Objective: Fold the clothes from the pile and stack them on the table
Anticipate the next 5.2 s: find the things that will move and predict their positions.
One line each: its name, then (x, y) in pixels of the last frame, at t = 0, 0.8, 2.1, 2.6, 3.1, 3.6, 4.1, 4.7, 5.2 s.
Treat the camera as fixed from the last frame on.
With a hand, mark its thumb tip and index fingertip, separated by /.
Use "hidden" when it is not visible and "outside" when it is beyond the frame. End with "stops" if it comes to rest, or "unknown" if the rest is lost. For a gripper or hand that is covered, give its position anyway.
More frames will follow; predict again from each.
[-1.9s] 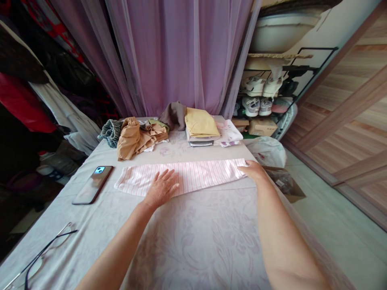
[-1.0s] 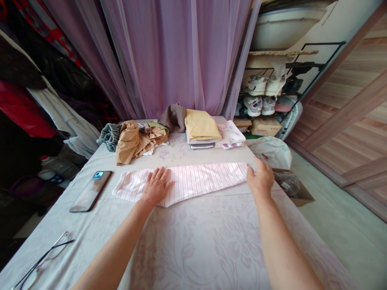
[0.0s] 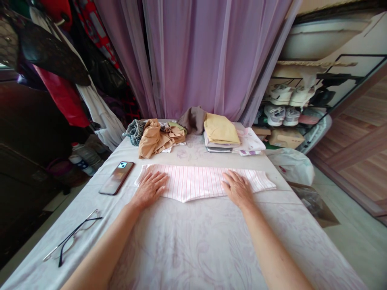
left hand: (165, 187)/(168, 177) (168, 191)/(170, 182) (165, 188)/(168, 182) (165, 188)/(168, 181) (166, 189)/(168, 181) (166, 188)/(167, 182) (166, 188)/(168, 182) (165, 188)/(168, 182) (166, 196)/(165, 186)
right hand: (224, 181)/(222, 175) (223, 184)/(221, 178) (215, 189)/(212, 185) (215, 189)/(211, 185) (215, 189)/(211, 185) (215, 189)/(211, 185) (215, 189)/(211, 185) (215, 190)/(211, 185) (212, 193)/(209, 187)

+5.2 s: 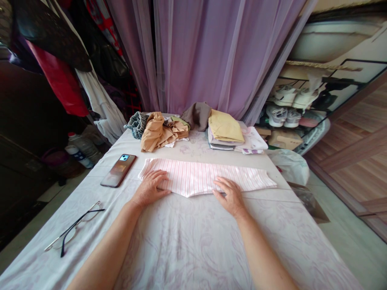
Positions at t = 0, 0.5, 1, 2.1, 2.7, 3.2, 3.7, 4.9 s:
left hand: (169, 190)/(169, 180) (170, 187)/(171, 182) (175, 183)/(176, 184) (147, 164)/(146, 161) (153, 161)/(150, 158) (152, 162)/(153, 158) (156, 171)/(158, 165) (166, 174)/(168, 166)
right hand: (215, 189)/(212, 183) (211, 192)/(209, 184) (204, 192)/(201, 183) (276, 177)/(274, 173) (267, 177)/(269, 174) (250, 172)/(247, 167) (188, 158)/(189, 161) (175, 176)/(173, 176)

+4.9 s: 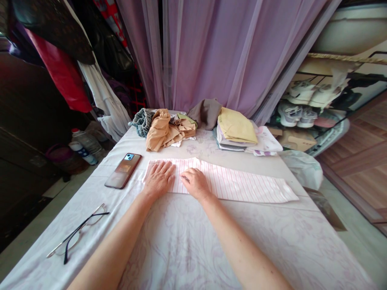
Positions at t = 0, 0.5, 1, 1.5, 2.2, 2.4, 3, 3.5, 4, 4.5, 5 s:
left hand: (173, 176)/(174, 166) (173, 176)/(174, 166) (173, 175)/(174, 167) (173, 175)/(174, 166) (173, 175)/(174, 166) (172, 175)/(174, 166) (173, 175)/(174, 165) (194, 195)/(197, 189) (194, 187)/(193, 188) (186, 190)/(188, 188) (151, 162)/(147, 159)
right hand: (182, 177)/(180, 177) (187, 169)/(187, 173) (232, 155)/(233, 159) (256, 166)/(259, 168) (261, 169)/(264, 171) (278, 172)/(275, 176) (243, 178)/(240, 170) (250, 186)/(244, 182) (232, 195)/(227, 193) (234, 194)/(228, 193) (206, 162)/(203, 159)

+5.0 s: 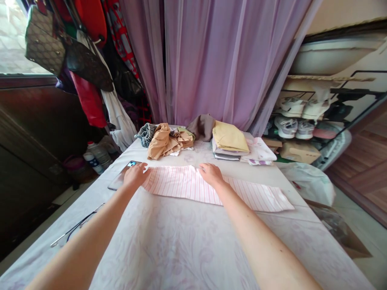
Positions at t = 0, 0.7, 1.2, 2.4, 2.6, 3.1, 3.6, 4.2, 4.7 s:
left hand: (150, 169)/(147, 166) (150, 169)/(150, 165) (160, 179)/(160, 176) (160, 191)/(162, 193) (164, 193)/(166, 193) (196, 205)/(201, 197) (216, 212)/(219, 199) stops
right hand: (201, 169)/(198, 167) (195, 167)/(196, 168) (194, 181)/(192, 181) (200, 199)/(197, 202) (200, 200)/(196, 202) (228, 202)/(225, 202) (238, 201)/(234, 202) (266, 187)/(264, 184) (267, 184)/(266, 179)

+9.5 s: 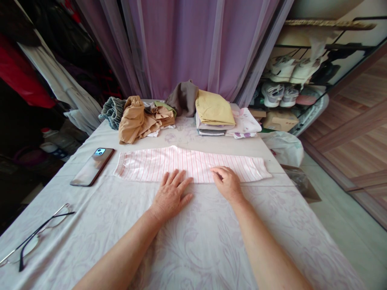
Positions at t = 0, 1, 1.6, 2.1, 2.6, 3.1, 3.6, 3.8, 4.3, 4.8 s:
right hand: (214, 173)/(209, 172) (215, 173)/(209, 172) (215, 173)/(209, 172) (215, 173)/(209, 172) (215, 173)/(209, 172) (215, 173)/(209, 172) (204, 178)/(203, 182) (205, 178)/(205, 181) (239, 166)/(237, 161) (256, 165)/(259, 165)

